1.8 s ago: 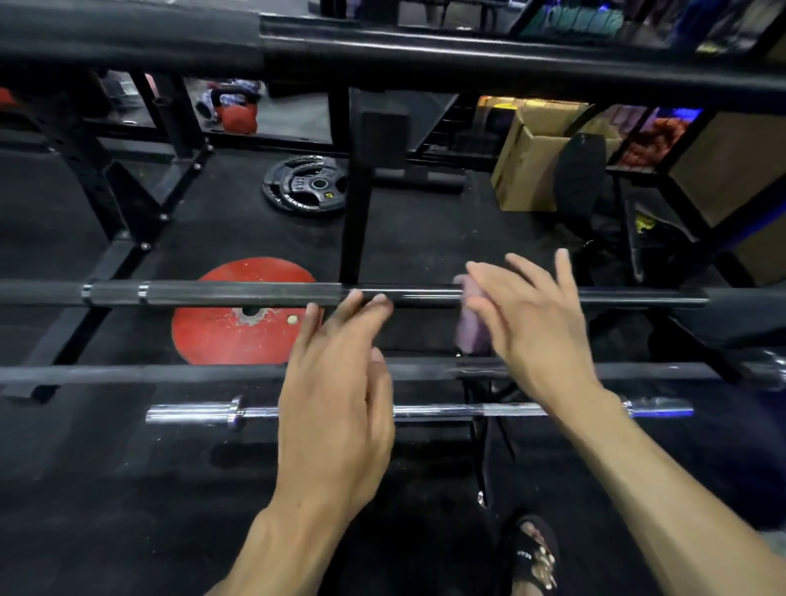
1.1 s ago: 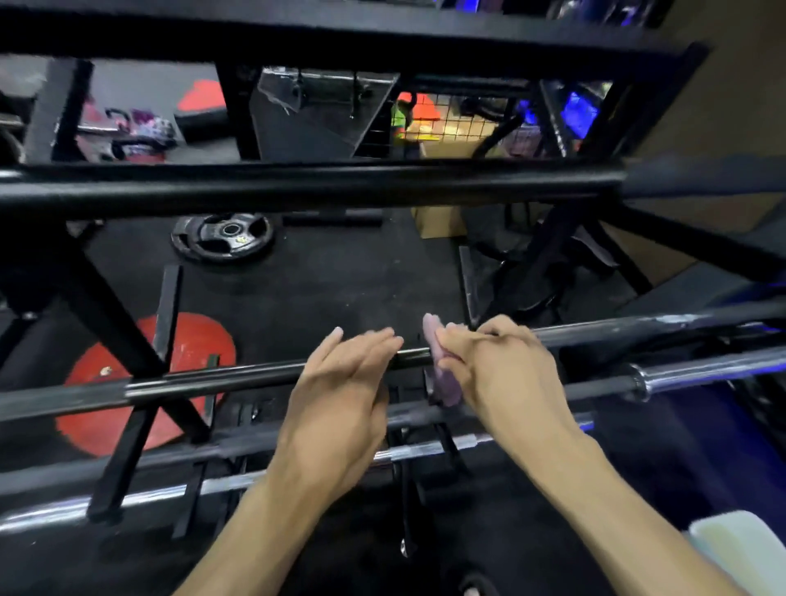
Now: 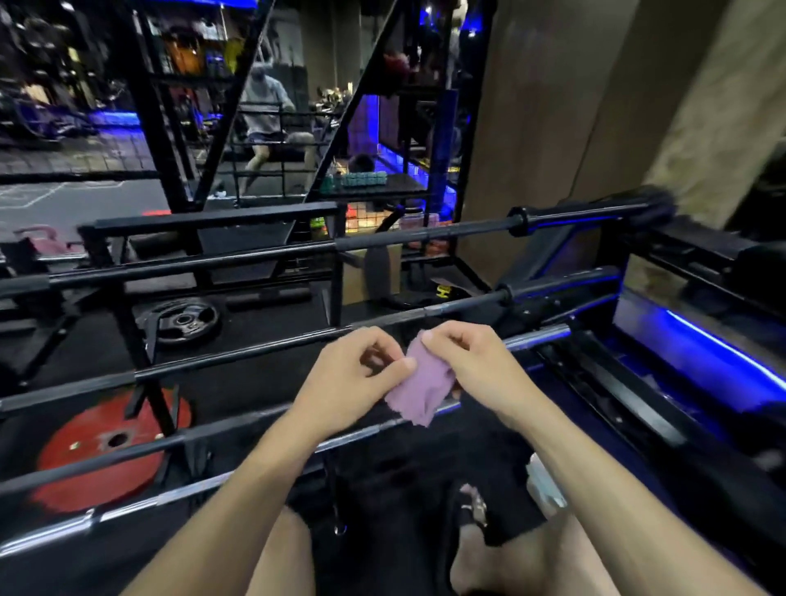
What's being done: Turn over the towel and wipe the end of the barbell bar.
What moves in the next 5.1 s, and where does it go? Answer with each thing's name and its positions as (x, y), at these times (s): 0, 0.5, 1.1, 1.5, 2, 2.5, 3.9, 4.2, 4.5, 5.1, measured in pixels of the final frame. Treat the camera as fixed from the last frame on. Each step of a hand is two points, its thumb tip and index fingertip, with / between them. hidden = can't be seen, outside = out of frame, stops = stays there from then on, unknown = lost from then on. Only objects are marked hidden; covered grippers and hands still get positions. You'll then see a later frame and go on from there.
small purple towel: (421, 383) (466, 378) (435, 317) (423, 308) (415, 311) (411, 309) (405, 312) (413, 304) (410, 307) (405, 314)
left hand: (410, 365)/(401, 367) (457, 364)/(450, 371) (385, 308)/(380, 295) (382, 325)/(374, 325) (384, 323)/(376, 323) (383, 323)/(375, 323) (383, 323)/(376, 322) (384, 324)/(377, 320) (368, 334)/(361, 288) (374, 329)/(364, 286)
right hand: (424, 333)/(418, 353) (470, 356)/(455, 366) (436, 309)/(439, 319) (421, 309)/(428, 304) (418, 305)/(421, 306) (407, 312)/(409, 307) (407, 307)/(402, 301) (416, 307)/(414, 299) (380, 335)/(369, 312) (417, 319)/(406, 306)

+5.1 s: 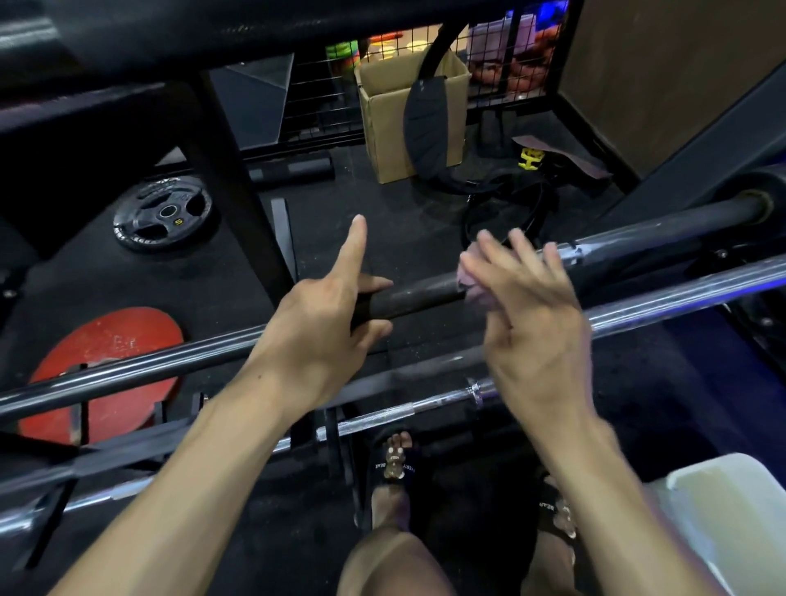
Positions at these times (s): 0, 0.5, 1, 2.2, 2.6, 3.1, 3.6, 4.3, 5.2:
small purple towel: (470, 278) hidden hidden (428, 280) (498, 281) (453, 240) (518, 258) (532, 260) (529, 265)
left hand: (387, 318)/(358, 202) (371, 327)/(360, 216) (370, 325)/(354, 211) (377, 329)/(355, 211) (433, 314)/(432, 252) (441, 221)/(461, 232) (518, 242)/(511, 227) (531, 244)/(535, 239) (509, 267)/(525, 245)
right hand: (504, 294)/(477, 254) (422, 325)/(392, 281) (415, 325)/(376, 279) (435, 315)/(400, 273) (515, 288)/(515, 232) (584, 288)/(579, 281) (573, 264)/(536, 256) (570, 262)/(532, 254) (568, 263)/(529, 259)

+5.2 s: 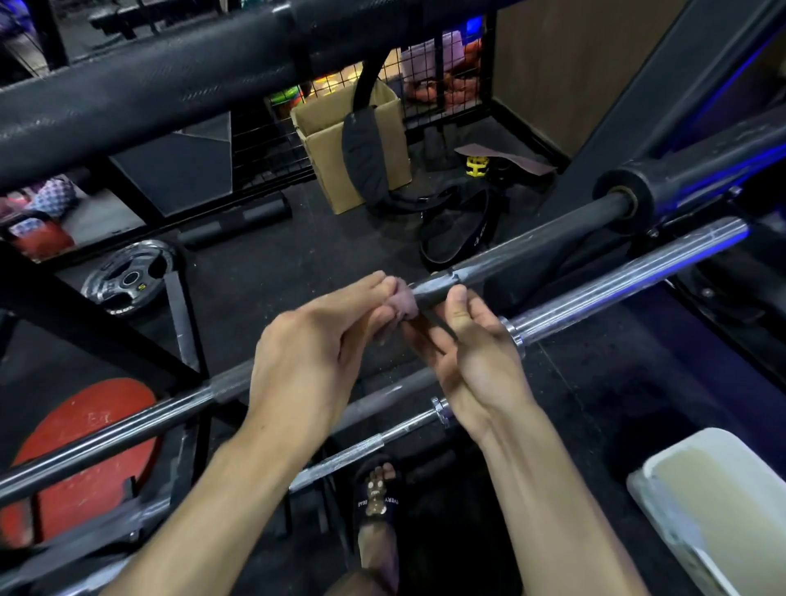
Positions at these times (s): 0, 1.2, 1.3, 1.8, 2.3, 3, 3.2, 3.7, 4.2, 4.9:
small purple towel: (400, 302) (466, 287) (458, 299) (458, 303) (473, 297) (538, 264) (468, 297) (467, 299) (514, 268) (450, 306)
left hand: (381, 308)/(394, 283) (443, 282)/(466, 257) (425, 303)/(454, 278) (422, 309)/(442, 287) (442, 285)/(468, 265) (525, 258)/(538, 255) (438, 312)/(462, 283) (448, 300)/(466, 274) (490, 265)/(509, 254) (431, 306)/(443, 292)
right hand: (453, 288)/(423, 288) (455, 295)/(427, 279) (456, 300)/(427, 291) (455, 294)/(423, 298) (451, 301)/(429, 293) (443, 319)/(441, 309) (441, 315)/(427, 293) (448, 299)/(430, 293) (441, 308)/(430, 295) (438, 309)/(422, 298)

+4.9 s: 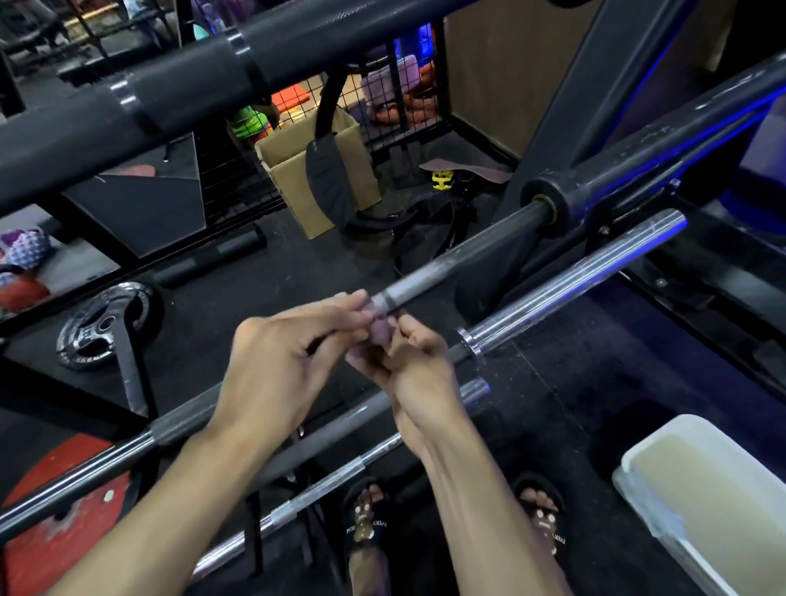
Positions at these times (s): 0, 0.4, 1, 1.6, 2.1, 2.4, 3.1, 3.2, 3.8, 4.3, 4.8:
small purple towel: (378, 327) (474, 263) (313, 274) (386, 320) (367, 314) (398, 330) (456, 340) (475, 305) (388, 333) (373, 358) (349, 371)
left hand: (360, 328)/(370, 314) (458, 265)/(467, 278) (293, 243)/(305, 248) (364, 333)/(391, 306) (340, 303)/(373, 317) (318, 291)/(344, 326) (290, 320)/(290, 302) (311, 341)/(300, 308) (304, 350)/(297, 322) stops
right hand: (378, 329)/(356, 321) (384, 347)/(379, 341) (404, 309)/(385, 332) (399, 291)/(397, 296) (363, 296)/(392, 305) (414, 320)/(403, 333) (427, 289)/(418, 286) (474, 245)/(479, 260) (383, 274)/(386, 289) (359, 278)/(367, 300) (333, 297)/(338, 311)

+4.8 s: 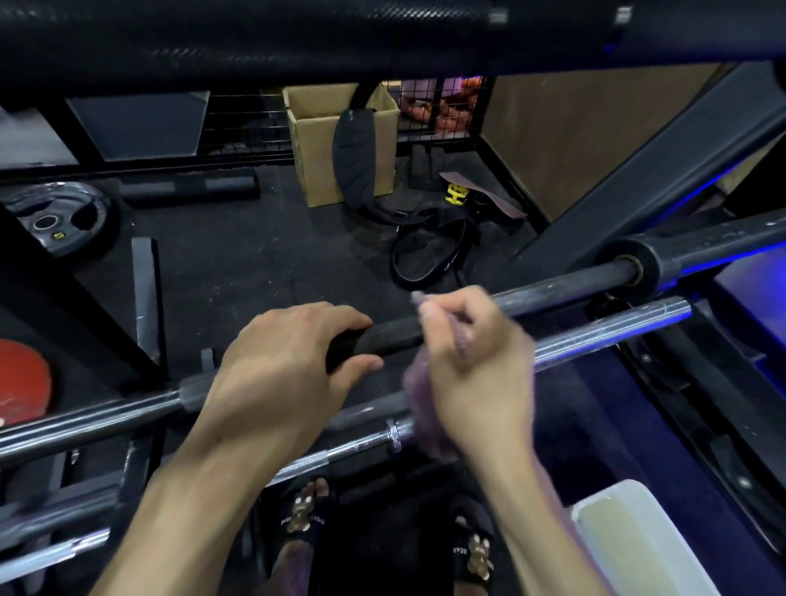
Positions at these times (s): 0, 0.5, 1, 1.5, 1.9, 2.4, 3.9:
small purple towel: (427, 381) (478, 348) (508, 297) (457, 340) (449, 335) (477, 323) (566, 285)
left hand: (384, 348)/(372, 313) (383, 349)/(369, 312) (383, 349)/(371, 312) (383, 348)/(373, 311) (384, 348)/(372, 312) (383, 349)/(370, 315) (459, 325)/(440, 300)
right hand: (432, 297)/(429, 313) (489, 274)/(474, 296) (494, 291)/(502, 254) (472, 291)/(474, 299) (453, 286)/(467, 307) (479, 281)/(496, 293) (586, 238)/(600, 249)

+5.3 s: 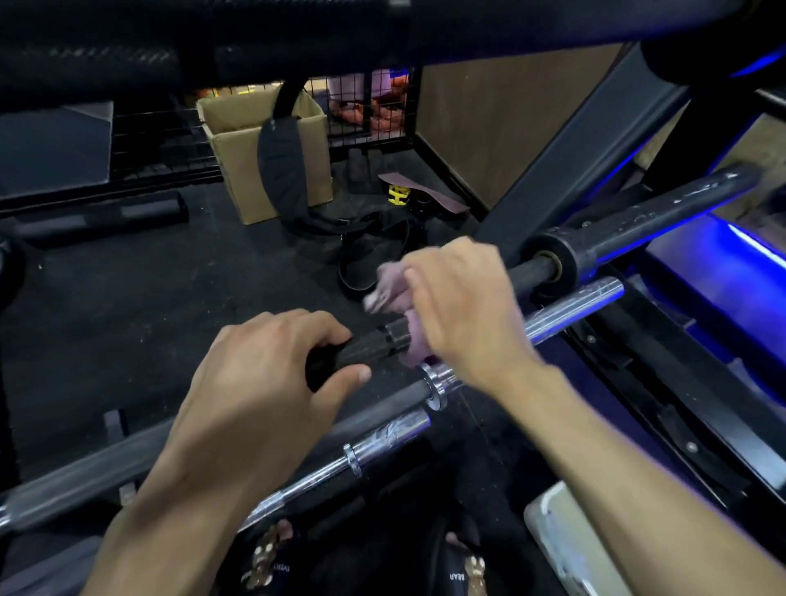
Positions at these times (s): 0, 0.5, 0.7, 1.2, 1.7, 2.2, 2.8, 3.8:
small purple towel: (400, 305) (488, 272) (443, 281) (456, 264) (400, 289) (482, 279) (406, 318) (436, 305)
right hand: (407, 279)/(400, 290) (498, 229)/(503, 228) (452, 247)/(454, 241) (475, 246)/(470, 249) (420, 273)/(400, 291) (483, 227)/(483, 245) (370, 274)/(400, 293) (454, 254)/(453, 273)

